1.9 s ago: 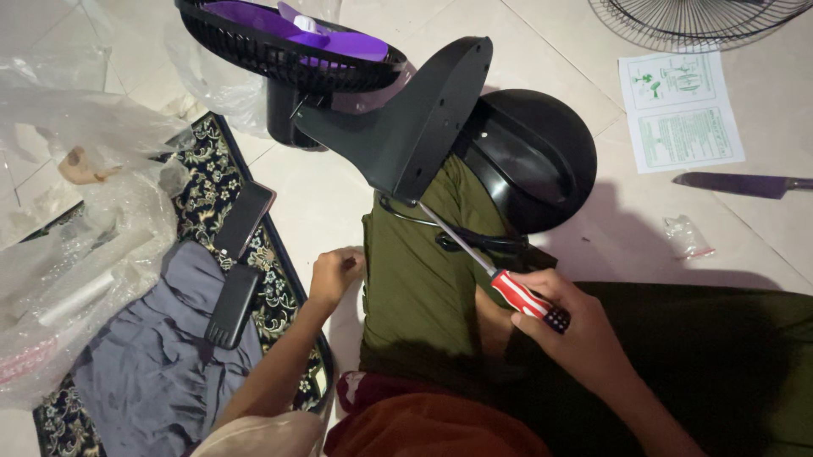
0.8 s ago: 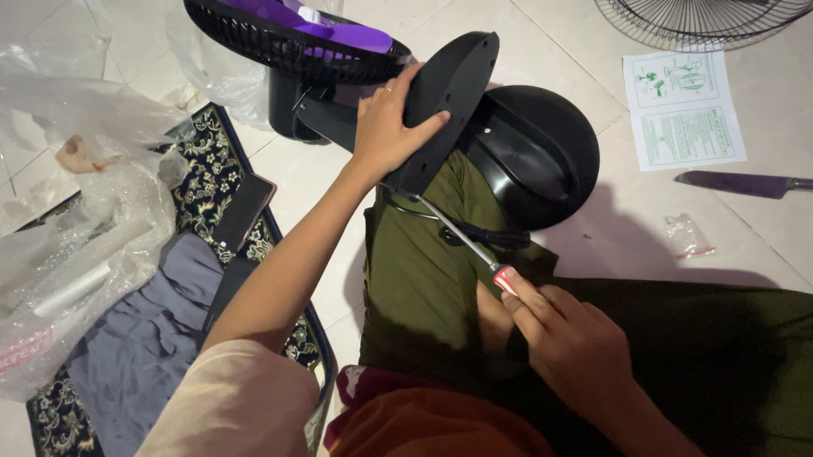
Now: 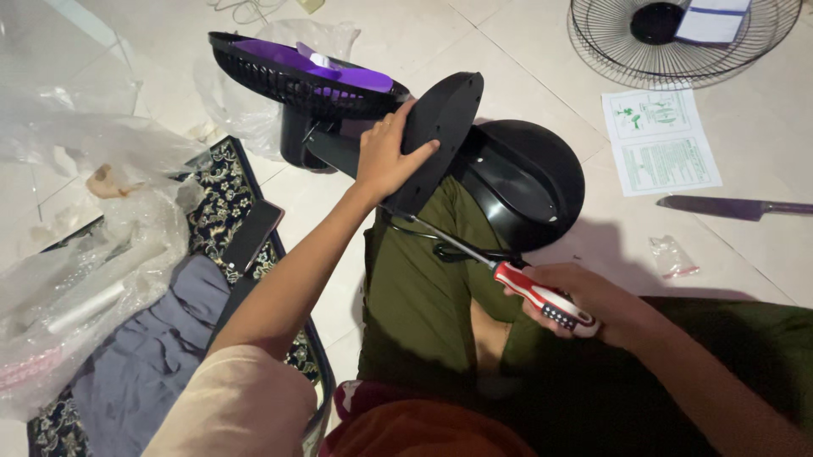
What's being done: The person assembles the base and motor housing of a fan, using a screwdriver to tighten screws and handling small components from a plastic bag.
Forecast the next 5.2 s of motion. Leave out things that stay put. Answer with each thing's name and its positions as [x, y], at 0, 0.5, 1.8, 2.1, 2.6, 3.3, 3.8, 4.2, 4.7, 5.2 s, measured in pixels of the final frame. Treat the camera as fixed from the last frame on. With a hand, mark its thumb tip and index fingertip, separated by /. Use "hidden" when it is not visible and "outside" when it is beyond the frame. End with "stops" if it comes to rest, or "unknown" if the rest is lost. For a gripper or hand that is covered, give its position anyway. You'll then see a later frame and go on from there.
screwdriver with flag-pattern handle: [497, 268] [491, 267] [489, 275] [494, 269] [496, 276] [502, 273] [487, 285] [490, 284] [489, 285] [474, 297]
left hand: [435, 149]/[410, 100] [444, 155]/[429, 99] [435, 147]/[408, 103] stops
right hand: [527, 283]/[511, 298] [513, 300]/[510, 272] [516, 311]/[523, 284] [534, 278]/[509, 295] [509, 310]/[511, 285] [522, 313]/[519, 286] [510, 328]/[504, 293] [515, 327]/[507, 294] [511, 330]/[506, 297] [490, 342]/[489, 309]

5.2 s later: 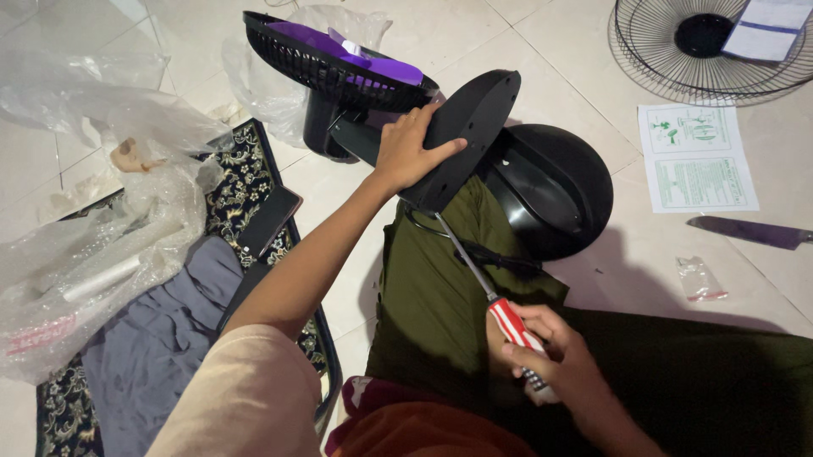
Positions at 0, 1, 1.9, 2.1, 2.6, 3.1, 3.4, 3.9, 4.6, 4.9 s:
screwdriver with flag-pattern handle: [494, 300] [524, 269] [513, 273] [515, 270] [503, 275] [507, 276] [508, 278] [511, 273] [512, 278] [514, 281]
left hand: [463, 149]/[437, 103] [460, 147]/[434, 103] [460, 146]/[434, 100] [461, 147]/[440, 95] [457, 246]/[468, 242] [445, 162]/[421, 106] [446, 192]/[428, 108] [442, 159]/[432, 108] stops
right hand: [508, 347]/[508, 314] [547, 292]/[545, 285] [531, 304]/[542, 283] [536, 306]/[545, 284] [531, 304]/[536, 293] [540, 294]/[535, 302] [527, 322]/[540, 293] [541, 306]/[537, 291] [534, 304]/[539, 292] [526, 308]/[544, 313]

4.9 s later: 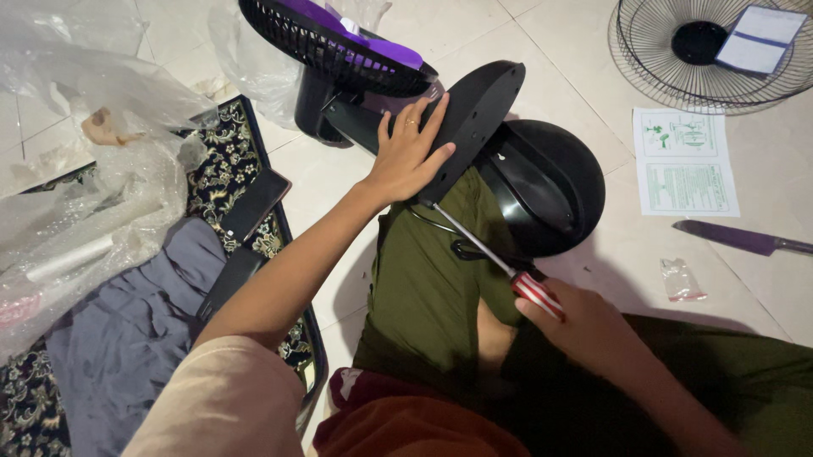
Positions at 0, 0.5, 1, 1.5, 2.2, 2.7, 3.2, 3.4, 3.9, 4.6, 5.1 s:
black fan body with purple blades: [365, 127] [365, 123] [374, 125] [374, 125] [374, 125] [374, 125] [374, 125] [374, 125] [374, 125] [379, 125] [387, 113]
screwdriver with flag-pattern handle: [514, 275] [529, 265] [600, 273] [612, 266] [605, 252] [630, 238] [635, 240] [632, 246] [631, 241] [623, 233] [623, 233]
small metal screw: [433, 204] [435, 205] hidden hidden hidden hidden hidden [365, 234] [353, 204] hidden hidden
left hand: [450, 149]/[443, 98] [453, 195]/[470, 145] [434, 204]/[431, 194] [429, 209]/[436, 210] [434, 221]/[439, 221] [439, 216]/[438, 202] [363, 157]/[361, 151] [356, 231]/[357, 226] [350, 215]/[349, 201] [356, 97]/[377, 99] [376, 94]/[379, 101]
right hand: [527, 303]/[543, 308] [549, 298]/[563, 281] [619, 309]/[645, 297] [623, 300]/[653, 288] [615, 287]/[645, 272] [630, 272]/[661, 261] [628, 259]/[657, 255] [614, 264]/[654, 250] [610, 234]/[630, 232] [504, 126]/[505, 134] [472, 74]/[478, 72]

